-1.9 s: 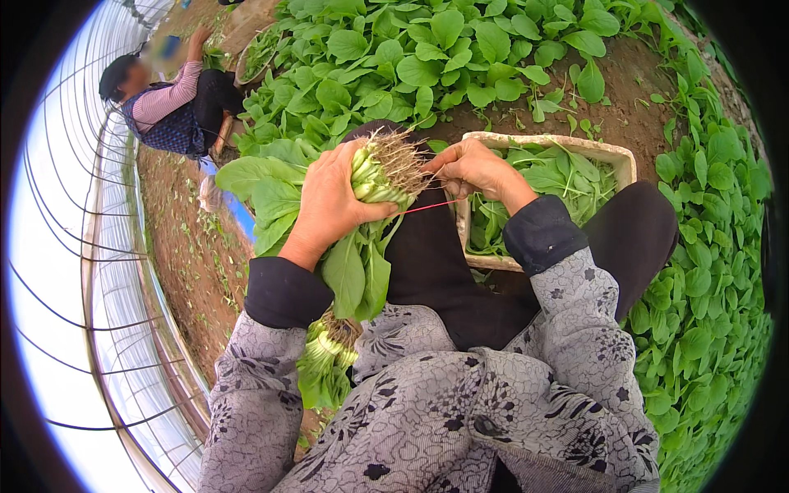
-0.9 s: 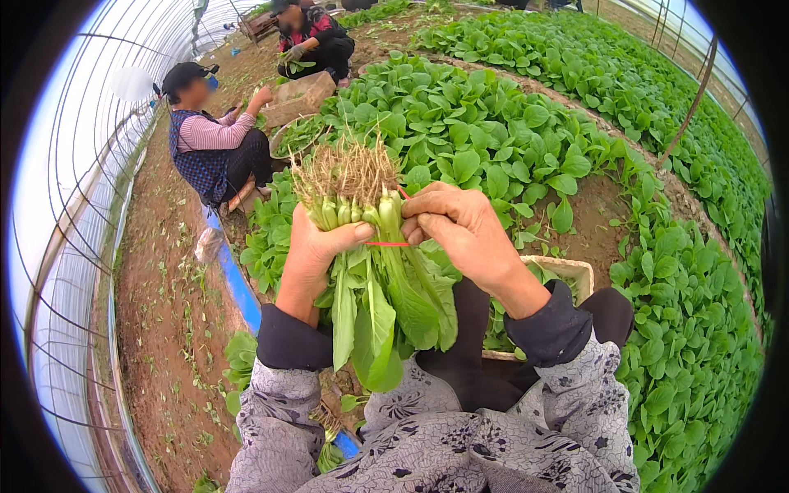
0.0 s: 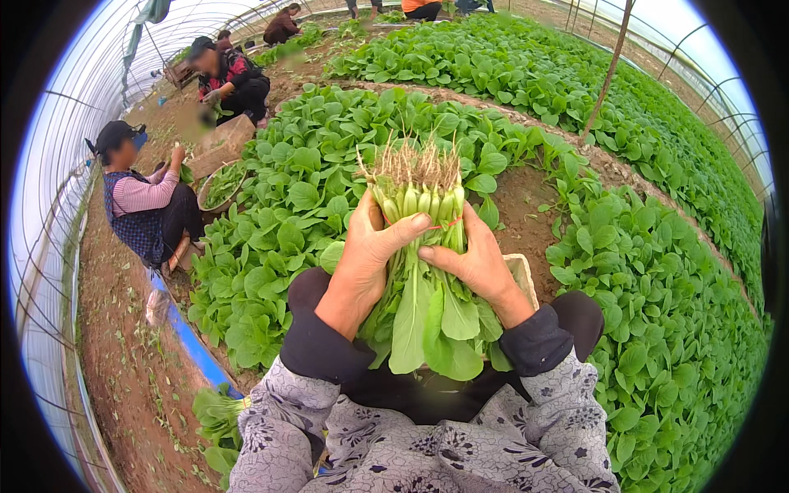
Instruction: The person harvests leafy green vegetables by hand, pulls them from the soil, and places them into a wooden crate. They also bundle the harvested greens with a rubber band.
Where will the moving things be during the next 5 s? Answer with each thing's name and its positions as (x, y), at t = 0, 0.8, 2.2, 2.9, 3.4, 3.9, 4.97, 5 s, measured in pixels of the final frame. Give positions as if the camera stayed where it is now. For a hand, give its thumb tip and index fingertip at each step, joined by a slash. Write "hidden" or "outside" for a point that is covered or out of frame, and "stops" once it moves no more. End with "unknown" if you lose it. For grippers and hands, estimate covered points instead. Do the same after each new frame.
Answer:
large bundle of leafy greens: (425, 253) (466, 297) (411, 235) (408, 262) (435, 278) (438, 279) (426, 274) (408, 276)
red rubber band: (444, 226) (487, 247) (405, 206) (419, 254) (444, 254) (449, 260) (411, 247) (391, 249)
single green leaf with stalk: hidden hidden (459, 220) (532, 250) (532, 325) stops
left hand: (422, 215)/(404, 177) (429, 247)/(440, 220) (378, 206)/(372, 176) (409, 249)/(386, 180) (426, 242)/(426, 221) (437, 251)/(429, 224) (400, 307)/(348, 240) (381, 305)/(329, 240)
right hand: (421, 256)/(441, 193) (490, 269)/(468, 244) (502, 242)/(499, 216) (520, 247)/(537, 222) (439, 273)/(461, 227) (469, 355)/(472, 347) (463, 236)/(457, 191) (446, 233)/(438, 188)

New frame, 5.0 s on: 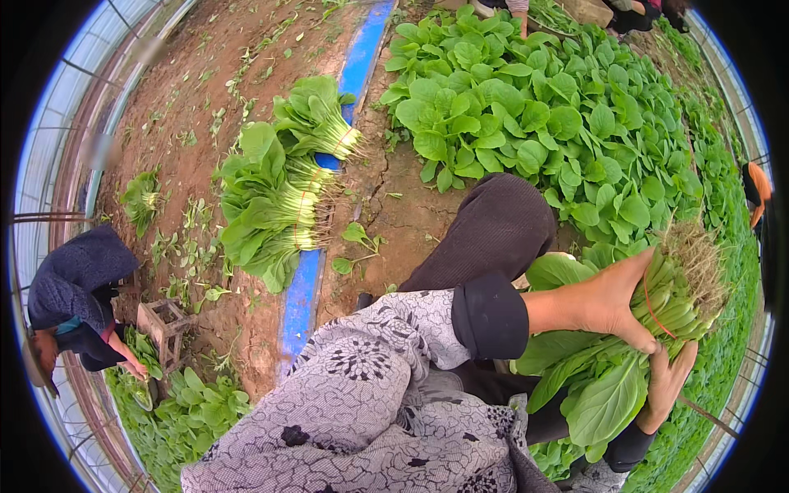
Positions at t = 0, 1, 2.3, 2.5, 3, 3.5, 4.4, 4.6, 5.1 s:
large bundle of leafy greens: (631, 335) (144, 244) hidden hidden hidden hidden hidden hidden hidden
pale rectangular crate: (642, 445) (642, 445) (546, 335) (538, 324) (539, 309) (526, 305) stops
leafy green plant with root: hidden hidden hidden hidden (615, 282) (582, 275) (579, 275) (602, 301) (641, 329)
left hand: (643, 362)/(674, 264) (155, 264)/(115, 228) (544, 145)/(568, 112) (652, 273)/(685, 249) (649, 268)/(669, 248) (629, 277)/(645, 271) (629, 300)/(640, 292) (627, 298)/(643, 292) (638, 298)/(653, 285)
right hand: (658, 354)/(683, 328) (605, 240)/(604, 206) (489, 345)/(498, 341) (481, 340)/(485, 339) (577, 287)/(575, 283) (579, 250)/(573, 244) (591, 260)/(585, 257) (623, 287)/(622, 283) (669, 320)/(669, 308)

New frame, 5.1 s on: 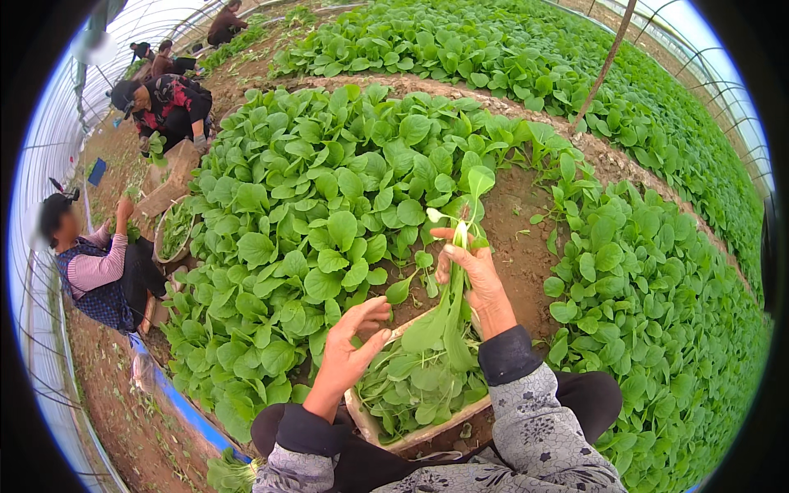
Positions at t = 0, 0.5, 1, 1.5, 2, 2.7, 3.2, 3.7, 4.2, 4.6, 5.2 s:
leafy green plant with root: (451, 296) (421, 365) (394, 395) (366, 384) hidden hidden hidden hidden hidden (345, 316) (351, 364)
handful of leafy greens: hidden hidden hidden (445, 209) (457, 216) (483, 217) (495, 185) (501, 182) (500, 202) (478, 229) (438, 360)
left hand: (391, 338)/(384, 301) (427, 375)/(426, 333) (402, 397)/(410, 367) (398, 384)/(397, 362) (351, 352)/(354, 348) (353, 364)/(355, 357) (345, 366)/(344, 358) (345, 373)/(341, 364) (344, 378)/(340, 365) (345, 389)/(346, 367) (380, 356)/(378, 330)
right hand: (446, 251)/(436, 236) (437, 290)/(434, 254) (442, 354)/(454, 330) (435, 267)/(429, 271) (416, 239)/(415, 236) (453, 230)/(456, 226) (457, 196)/(450, 190) (469, 203)/(469, 195) (464, 208)/(463, 204) (458, 227)/(454, 196) (429, 339)/(421, 303)

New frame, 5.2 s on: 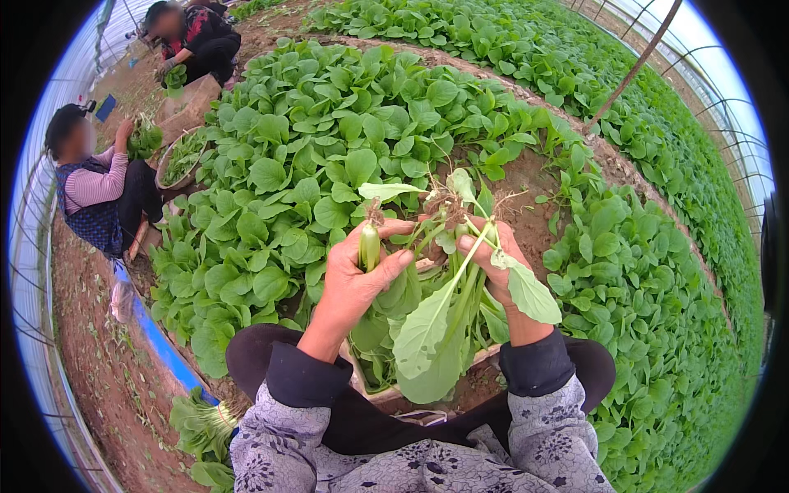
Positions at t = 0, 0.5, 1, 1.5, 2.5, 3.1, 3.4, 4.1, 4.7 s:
leafy green plant with root: (370, 265) (386, 301) (410, 286) (421, 279) (445, 284) (429, 331) (414, 338) (411, 312) (405, 323)
handful of leafy greens: (456, 277) (483, 286) (462, 303) (458, 295) (479, 316) (466, 305) (452, 312) (439, 286) (457, 314)
left hand: (405, 254)/(405, 229) (418, 291)/(425, 277) (451, 280)/(443, 260) (466, 280)/(459, 264) (476, 298)/(473, 271) (449, 334)/(445, 298) (429, 338)/(427, 311) (433, 313)/(424, 284) (424, 299)/(429, 256)
right hand: (460, 236)/(448, 214) (504, 239)/(491, 221) (472, 266)/(463, 238) (466, 272)/(461, 228) (497, 264)/(482, 245) (488, 238)/(495, 216) (529, 216)/(528, 212) (456, 283)/(450, 256) (456, 291)/(445, 271)

